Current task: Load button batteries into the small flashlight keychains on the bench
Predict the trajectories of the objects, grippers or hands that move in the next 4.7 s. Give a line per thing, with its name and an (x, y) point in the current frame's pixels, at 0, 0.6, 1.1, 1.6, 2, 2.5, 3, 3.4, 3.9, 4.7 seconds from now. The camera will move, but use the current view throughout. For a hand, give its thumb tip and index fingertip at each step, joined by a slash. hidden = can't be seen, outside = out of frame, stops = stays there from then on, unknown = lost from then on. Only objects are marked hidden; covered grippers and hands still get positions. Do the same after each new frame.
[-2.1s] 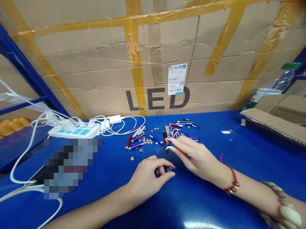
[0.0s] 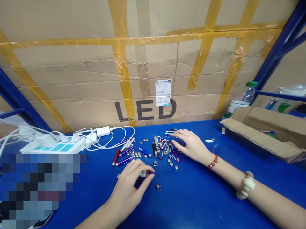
dark red flashlight body: (145, 174) (142, 172) (149, 181) (148, 185) (147, 180) (143, 173) (144, 176) (145, 174) (145, 172) (145, 165)
silver button battery: hidden (176, 137) (176, 137) (176, 137) hidden hidden hidden hidden (152, 148) (147, 158)
left hand: (152, 174)/(155, 173) (149, 172)/(151, 175) (154, 182)/(153, 181) (156, 185)/(155, 188) (154, 183)/(149, 185) (149, 174)/(145, 176) (152, 177)/(149, 178) (152, 177)/(149, 178) (151, 176)/(150, 174) (146, 169)/(149, 167)
right hand: (174, 141)/(170, 137) (180, 138)/(178, 137) (180, 140)/(177, 137) (180, 140)/(176, 138) (174, 139)/(172, 136) (172, 138)/(172, 139) (174, 140)/(176, 140) (175, 141)/(174, 140) (153, 151)/(150, 148) (149, 161)/(146, 152)

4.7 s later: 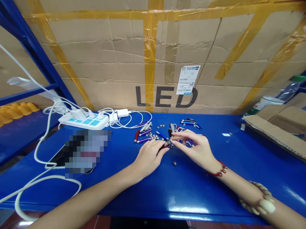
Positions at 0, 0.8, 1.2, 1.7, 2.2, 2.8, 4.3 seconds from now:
silver button battery: hidden hidden hidden hidden (187, 125) (171, 142) hidden
right hand: (174, 141)/(171, 134) (172, 148)/(166, 137) (187, 127)/(182, 124) (186, 125)/(184, 123) (187, 127)/(186, 124) (174, 144)/(171, 139) (196, 128)/(197, 129)

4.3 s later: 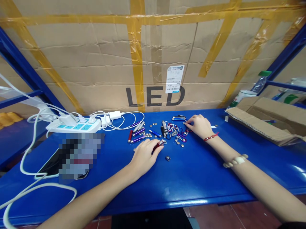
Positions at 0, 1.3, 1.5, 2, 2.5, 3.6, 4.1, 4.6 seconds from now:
dark red flashlight body: (157, 146) (159, 144) (160, 146) (159, 146) (152, 138) (155, 142) (157, 142) (159, 144)
metal flashlight end cap: (168, 158) (168, 158) (168, 158) (168, 158) (168, 158) (164, 133) (166, 136) (163, 143)
left hand: (161, 146)/(162, 146) (162, 146)/(162, 147) (162, 147)/(162, 148) (161, 147)/(161, 150) (156, 138)/(158, 141) (158, 141)/(159, 136) (160, 143)/(162, 140) (161, 145)/(166, 141)
right hand: (185, 123)/(186, 124) (166, 138)/(166, 138) (165, 141)/(165, 140) (165, 143)/(164, 143) (166, 158)/(162, 152) (166, 133)/(161, 132) (166, 136)/(165, 135) (163, 143)/(163, 141)

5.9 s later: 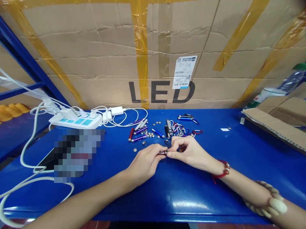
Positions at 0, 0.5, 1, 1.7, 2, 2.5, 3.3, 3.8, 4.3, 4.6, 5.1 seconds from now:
metal flashlight end cap: (166, 153) (165, 148) (166, 146) (168, 153) (167, 154) (166, 151) (166, 145) (167, 148) (169, 153) (169, 155) (166, 153)
left hand: (163, 154)/(167, 153) (164, 151)/(168, 146) (163, 148)/(169, 145) (163, 154)/(164, 158) (163, 155)/(162, 160) (163, 152)/(163, 156) (163, 148)/(168, 144) (163, 149)/(169, 148) (166, 154)/(171, 155) (165, 155)/(170, 156) (163, 153)/(167, 153)
right hand: (165, 154)/(172, 157) (165, 149)/(172, 154) (168, 148)/(167, 145) (169, 153)/(171, 157) (166, 156)/(174, 158) (166, 151)/(172, 156) (168, 144)/(170, 145) (171, 149)/(167, 146) (170, 156)/(171, 157) (169, 156)/(171, 159) (165, 155)/(174, 157)

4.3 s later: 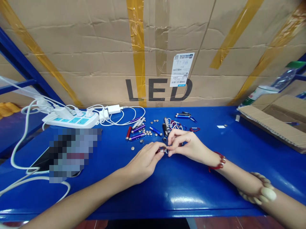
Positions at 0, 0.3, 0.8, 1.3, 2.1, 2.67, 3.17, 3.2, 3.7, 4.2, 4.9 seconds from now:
dark red flashlight body: (162, 149) (162, 152) (159, 150) (158, 150) (158, 146) (160, 145) (162, 148) (163, 148) (159, 147) (153, 141) (157, 144)
metal flashlight end cap: (166, 151) (166, 153) (163, 150) (162, 149) (162, 144) (165, 145) (165, 148) (165, 148) (163, 146) (163, 140) (160, 144)
left hand: (163, 152)/(168, 152) (162, 152)/(167, 154) (160, 151)/(164, 151) (161, 151)/(160, 152) (161, 147)/(164, 146) (162, 146)/(163, 152) (163, 149)/(167, 149) (163, 149)/(167, 148) (158, 149)/(160, 147) (151, 144)/(156, 141) (154, 148)/(159, 145)
right hand: (167, 153)/(169, 155) (166, 154)/(169, 156) (162, 152)/(171, 154) (162, 150)/(169, 152) (164, 143)/(168, 147) (167, 148)/(164, 142) (165, 152)/(169, 152) (165, 151)/(169, 152) (162, 150)/(170, 150) (161, 143)/(169, 143) (155, 144)/(169, 148)

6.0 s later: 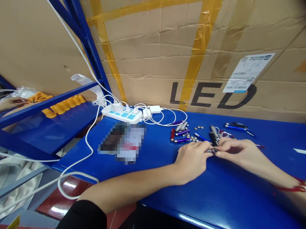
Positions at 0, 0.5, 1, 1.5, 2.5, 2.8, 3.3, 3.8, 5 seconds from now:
dark red flashlight body: (209, 151) (207, 149) (208, 148) (207, 147) (207, 141) (195, 136) (199, 143) (200, 143) (208, 144)
metal flashlight end cap: (214, 151) (214, 149) (214, 147) (213, 146) hidden hidden (200, 135) (201, 136) (213, 142)
red carabiner clip: (259, 146) (259, 146) (259, 146) (259, 146) (252, 142) (245, 135) (215, 147) (211, 147) (220, 139)
left hand: (211, 152)/(211, 153) (210, 150)/(212, 152) (214, 151)/(213, 150) (211, 149)/(212, 147) (208, 141)/(210, 150) (201, 135)/(203, 144) (209, 140)/(205, 142) (209, 140)/(206, 145) (214, 144)/(213, 147)
right hand: (214, 155)/(221, 157) (216, 152)/(217, 153) (216, 149)/(214, 149) (216, 147)/(213, 149) (264, 145)/(257, 144) (249, 137)/(245, 137) (216, 152)/(206, 143) (218, 154)/(207, 143) (232, 144)/(220, 133)

